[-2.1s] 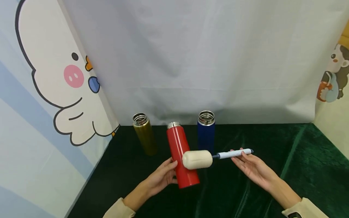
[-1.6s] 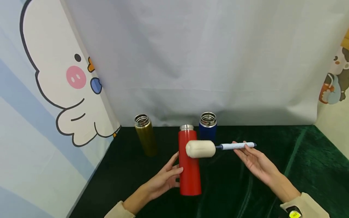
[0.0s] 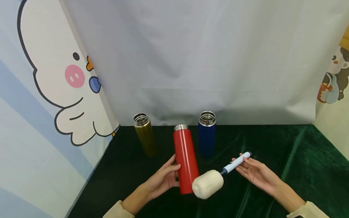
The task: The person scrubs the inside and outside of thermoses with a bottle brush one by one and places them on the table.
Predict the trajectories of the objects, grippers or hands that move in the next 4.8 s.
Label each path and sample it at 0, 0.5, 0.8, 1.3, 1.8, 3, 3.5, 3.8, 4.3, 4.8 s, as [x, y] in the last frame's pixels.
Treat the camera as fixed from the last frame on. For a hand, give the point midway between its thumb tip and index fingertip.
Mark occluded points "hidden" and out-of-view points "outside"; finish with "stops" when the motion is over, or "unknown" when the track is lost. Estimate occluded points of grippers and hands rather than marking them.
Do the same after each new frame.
red thermos: [186, 160] [191, 167] [186, 161] [188, 165] [182, 160] [182, 158] [189, 171] [182, 160] [189, 167] [185, 160]
sponge bottle brush with light blue handle: [223, 172] [219, 135] [218, 154] [217, 150] [218, 162] [220, 178] [217, 140] [221, 173] [217, 144] [222, 177]
left hand: [180, 155] [184, 160] [181, 158] [184, 159] [177, 154] [177, 152] [184, 161] [178, 155] [183, 160] [180, 156]
right hand: [237, 153] [239, 139] [236, 148] [236, 145] [235, 153] [234, 157] [236, 141] [235, 153] [236, 141] [234, 156]

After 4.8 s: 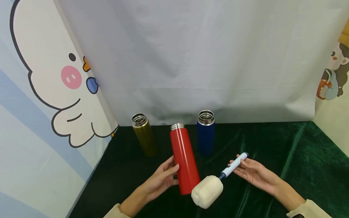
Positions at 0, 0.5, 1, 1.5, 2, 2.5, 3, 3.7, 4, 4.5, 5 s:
red thermos: [184, 159] [192, 169] [183, 159] [188, 164] [184, 161] [186, 164] [185, 162] [181, 158] [184, 158] [186, 162] [187, 164]
sponge bottle brush with light blue handle: [222, 176] [218, 138] [223, 175] [219, 141] [221, 173] [216, 148] [218, 172] [218, 172] [217, 172] [216, 147] [218, 163]
left hand: [179, 156] [185, 162] [179, 155] [181, 158] [179, 156] [180, 158] [180, 157] [176, 154] [177, 155] [180, 158] [182, 160]
right hand: [234, 155] [236, 139] [236, 155] [236, 141] [233, 154] [233, 145] [232, 152] [233, 155] [230, 149] [233, 143] [233, 147]

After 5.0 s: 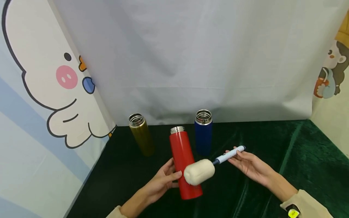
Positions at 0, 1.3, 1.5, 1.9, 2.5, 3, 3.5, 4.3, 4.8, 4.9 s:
red thermos: [184, 163] [184, 164] [180, 158] [190, 169] [184, 165] [181, 162] [187, 170] [184, 167] [181, 163] [178, 159]
sponge bottle brush with light blue handle: [215, 162] [216, 153] [222, 171] [214, 140] [218, 167] [213, 152] [214, 136] [211, 146] [214, 159] [216, 172]
left hand: [180, 159] [180, 159] [177, 155] [182, 162] [180, 159] [177, 157] [181, 161] [178, 160] [177, 157] [174, 155]
right hand: [231, 146] [235, 144] [233, 151] [233, 138] [232, 147] [230, 144] [231, 136] [228, 140] [230, 149] [229, 153]

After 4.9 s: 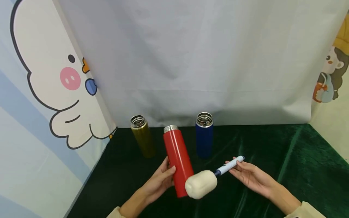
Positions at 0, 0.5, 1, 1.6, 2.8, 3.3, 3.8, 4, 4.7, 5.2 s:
red thermos: [179, 161] [187, 169] [179, 162] [176, 162] [181, 168] [181, 168] [179, 163] [183, 170] [179, 163] [182, 165]
sponge bottle brush with light blue handle: [216, 174] [213, 140] [215, 175] [214, 168] [215, 168] [211, 155] [215, 172] [211, 146] [214, 170] [215, 159]
left hand: [175, 156] [179, 163] [175, 158] [175, 159] [178, 161] [177, 161] [176, 158] [179, 163] [175, 157] [177, 161]
right hand: [230, 155] [230, 141] [228, 155] [228, 154] [229, 152] [228, 149] [225, 152] [226, 143] [226, 152] [230, 151]

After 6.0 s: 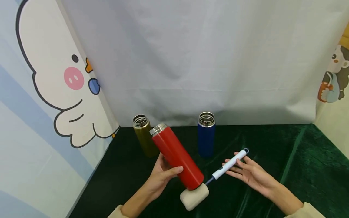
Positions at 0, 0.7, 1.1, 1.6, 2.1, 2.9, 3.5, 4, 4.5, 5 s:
red thermos: [177, 157] [180, 161] [176, 161] [169, 149] [174, 136] stops
blue thermos: [206, 135] [206, 135] [206, 135] [206, 135] [206, 135] [206, 135] [206, 135] [202, 148] [198, 158] [197, 159]
sponge bottle brush with light blue handle: [214, 177] [213, 179] [218, 177] [227, 168] [242, 158] [253, 153] [259, 148] [260, 148] [243, 124] [226, 108]
left hand: [174, 152] [178, 156] [175, 156] [169, 147] [172, 135] [171, 142] [200, 134] [198, 144] [195, 154] [194, 155]
right hand: [232, 152] [230, 152] [233, 153] [242, 149] [258, 146] [266, 145] [272, 143] [273, 142] [262, 117] [241, 81]

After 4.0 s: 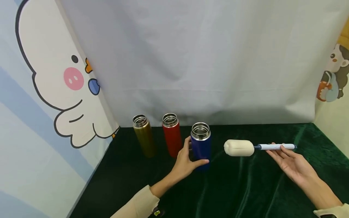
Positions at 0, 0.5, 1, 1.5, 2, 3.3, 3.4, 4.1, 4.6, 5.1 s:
blue thermos: [201, 147] [198, 157] [197, 158] [197, 159] [197, 158] [190, 161] [191, 162] [193, 165] stops
sponge bottle brush with light blue handle: [260, 147] [242, 123] [225, 108] [203, 117] [202, 125] [215, 145] [218, 147] [209, 155] [229, 144] [227, 145]
left hand: [198, 144] [195, 153] [194, 154] [193, 154] [193, 154] [183, 163] stops
right hand: [273, 142] [261, 116] [240, 80] [202, 92] [201, 108] [228, 129] [231, 130] [213, 147] [243, 129] [241, 130]

